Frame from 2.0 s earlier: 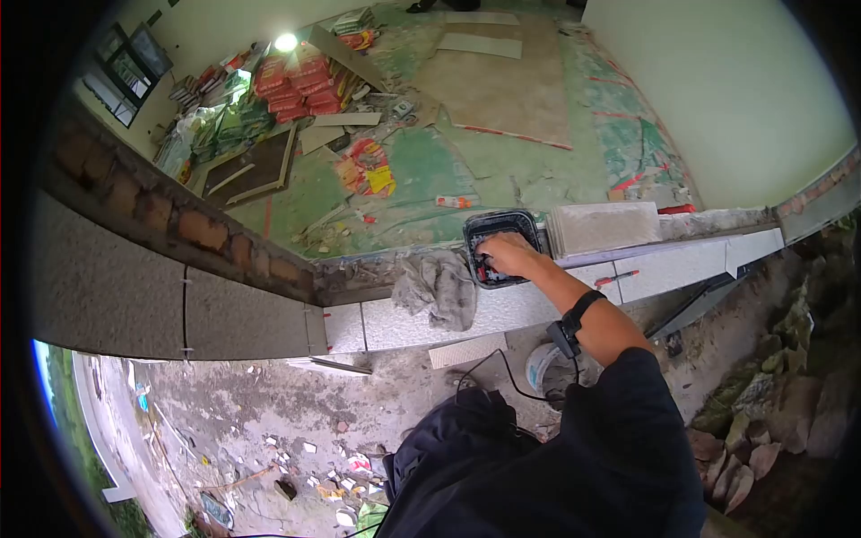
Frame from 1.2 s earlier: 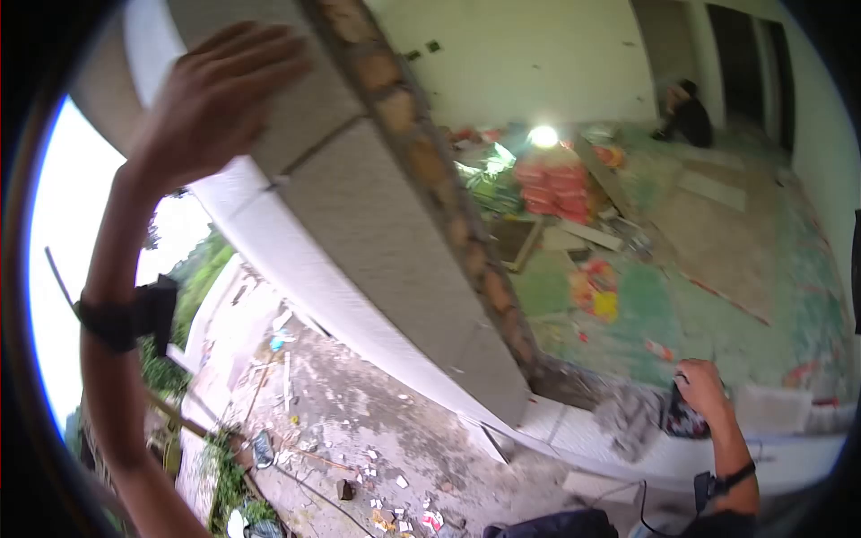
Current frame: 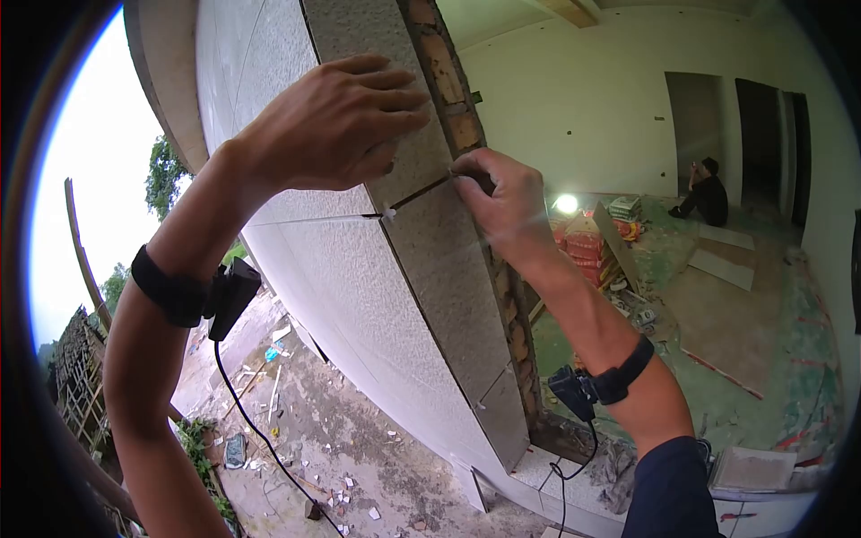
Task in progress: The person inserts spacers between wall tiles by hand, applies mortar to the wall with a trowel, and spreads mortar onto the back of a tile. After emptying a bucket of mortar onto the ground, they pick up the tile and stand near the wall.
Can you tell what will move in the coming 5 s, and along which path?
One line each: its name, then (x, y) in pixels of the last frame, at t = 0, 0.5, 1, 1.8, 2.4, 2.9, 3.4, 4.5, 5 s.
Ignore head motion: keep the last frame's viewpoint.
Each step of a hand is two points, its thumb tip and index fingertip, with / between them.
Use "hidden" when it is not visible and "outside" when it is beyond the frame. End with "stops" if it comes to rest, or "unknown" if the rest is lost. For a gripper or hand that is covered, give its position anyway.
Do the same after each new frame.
left hand: (383, 128)/(421, 113) (384, 128)/(427, 104) (409, 130)/(427, 102) (416, 130)/(429, 104) (414, 135)/(445, 97) (326, 211)/(351, 156) (356, 337)/(345, 294) (434, 334)/(401, 280) (433, 334)/(399, 281)
right hand: (465, 180)/(463, 169) (468, 180)/(465, 167) (465, 185)/(463, 171) (466, 187)/(463, 173) (464, 191)/(462, 171) (464, 194)/(465, 171) (496, 233)/(497, 217) (486, 334)/(489, 328) (482, 335)/(485, 329)

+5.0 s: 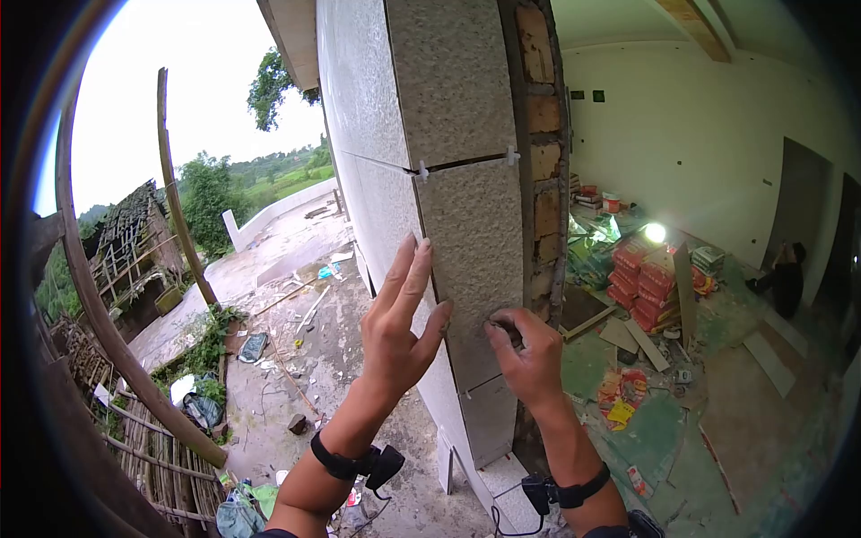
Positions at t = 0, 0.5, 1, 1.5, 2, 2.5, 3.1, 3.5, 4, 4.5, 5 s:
left hand: (440, 307)/(421, 243) (440, 304)/(426, 245) (426, 424)/(429, 413) (466, 510)/(452, 512) outside outside outside outside outside outside outside
right hand: (493, 328)/(498, 323) (547, 353)/(539, 355) (569, 502)/(573, 503) outside outside unknown

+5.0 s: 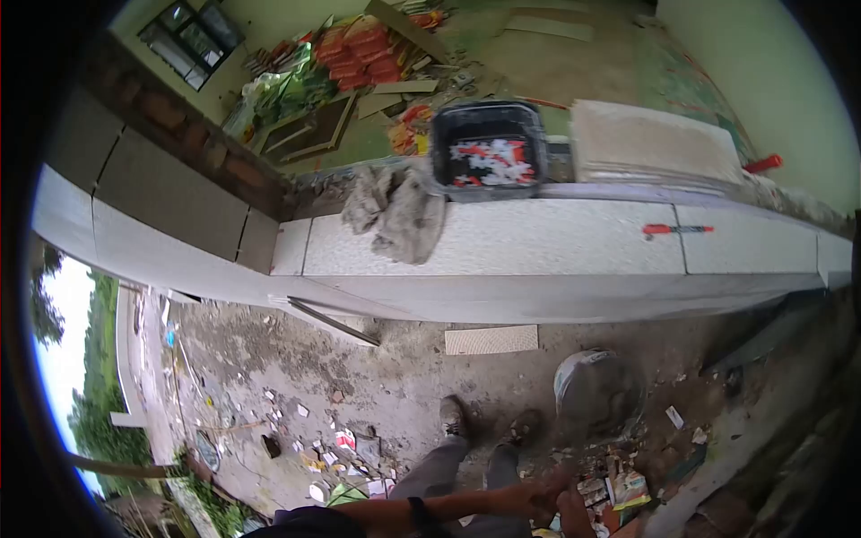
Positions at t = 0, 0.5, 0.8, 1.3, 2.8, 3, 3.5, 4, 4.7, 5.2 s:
trowel with orange handle: (568, 464) (423, 423) (397, 417) (397, 396) (450, 402) (453, 399) (441, 405) (445, 408) (580, 395) (592, 434)
dirty grey rag: (394, 211) (379, 202) (391, 198) (540, 468) (474, 429) (461, 453) (681, 372) (795, 190) (756, 199) (756, 199)
left hand: (545, 517)/(550, 506) (426, 489)/(434, 487) (396, 478)/(406, 475) (390, 450)/(399, 447) (429, 466)/(431, 459) (423, 467)/(424, 456) (407, 460)/(413, 455) (411, 472)/(417, 459) (561, 484)/(562, 474) (470, 482)/(469, 470)
right hand: (559, 493)/(564, 485) (348, 231)/(346, 187) (358, 195)/(350, 167) (563, 443)/(568, 413) (466, 426)/(478, 423) (451, 446)/(481, 435) (683, 336)/(692, 313) (808, 168)/(811, 148) (555, 447)/(546, 453) (577, 458)/(570, 464)

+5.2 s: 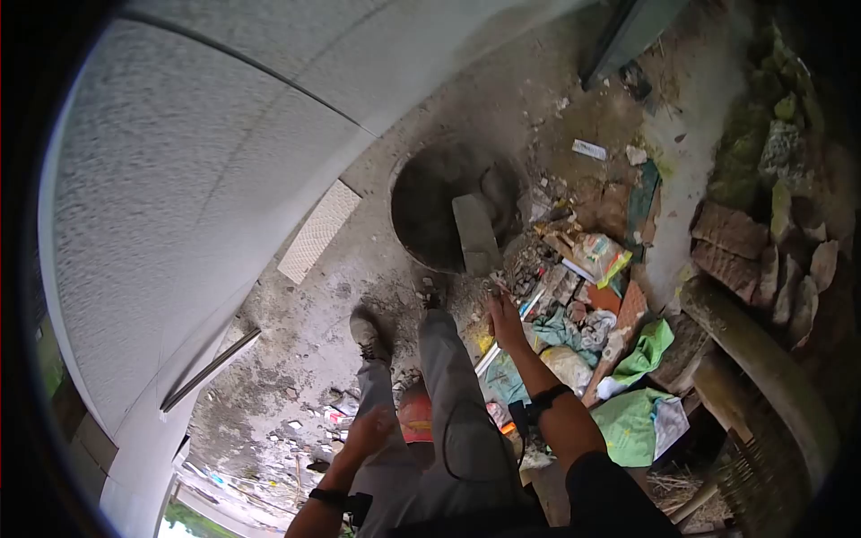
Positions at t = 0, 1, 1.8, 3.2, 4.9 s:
trowel with orange handle: (483, 258) (510, 314) (476, 385) hidden hidden
left hand: (395, 423)/(387, 408) (410, 401)/(404, 390) (197, 492)/(182, 477) (106, 477)/(112, 488) (106, 477)/(112, 488)
right hand: (489, 299)/(488, 309) (515, 357)/(529, 349) (546, 447)/(553, 403) unknown

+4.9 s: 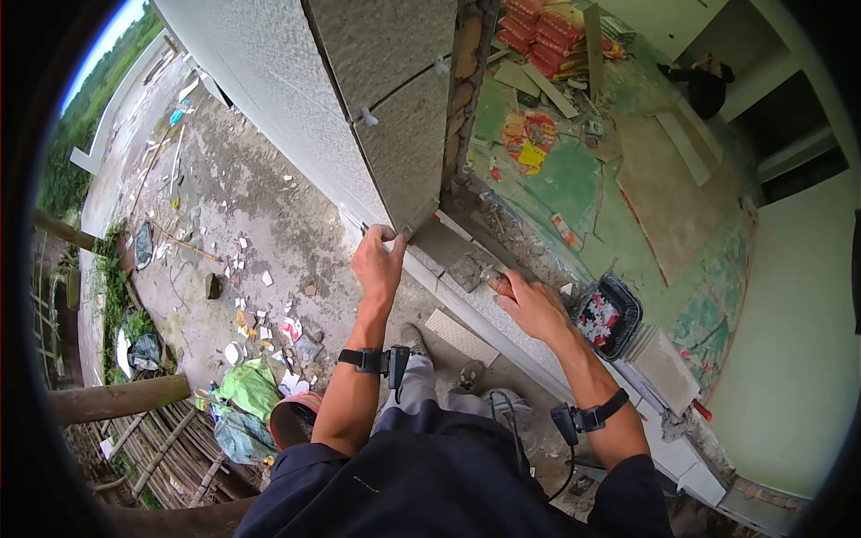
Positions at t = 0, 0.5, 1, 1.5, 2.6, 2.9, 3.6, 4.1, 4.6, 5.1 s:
trowel with orange handle: (464, 265) (463, 263) (464, 262) (463, 262) (464, 261) (477, 265) (484, 266) (484, 273) (486, 280) (482, 280)
left hand: (402, 237)/(388, 238) (401, 237)/(388, 238) (402, 237)/(387, 238) (404, 254)/(388, 251) (412, 248)/(399, 250) (452, 253)/(449, 239) (472, 234)/(456, 221) (463, 232)/(448, 207) (465, 238)/(456, 230) (462, 235)/(457, 228)

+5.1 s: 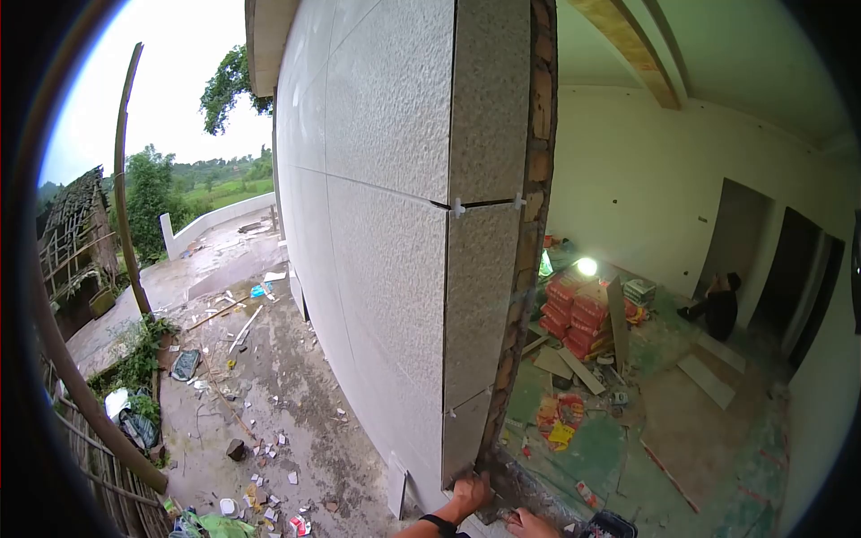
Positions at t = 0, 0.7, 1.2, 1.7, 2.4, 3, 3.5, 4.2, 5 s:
left hand: (486, 485)/(483, 480) (484, 487)/(482, 475) (483, 487)/(481, 481) (483, 486)/(479, 482) (482, 486)/(480, 481) (445, 488)/(430, 472) (453, 478)/(420, 454) (455, 477)/(420, 453) (449, 488)/(421, 463)
right hand: (507, 527)/(516, 515) (507, 530)/(515, 511) (506, 532)/(513, 513) (514, 532)/(513, 508) outside/(515, 514) (516, 534)/(516, 512) (516, 531)/(517, 507) outside/(516, 515) outside/(533, 530)

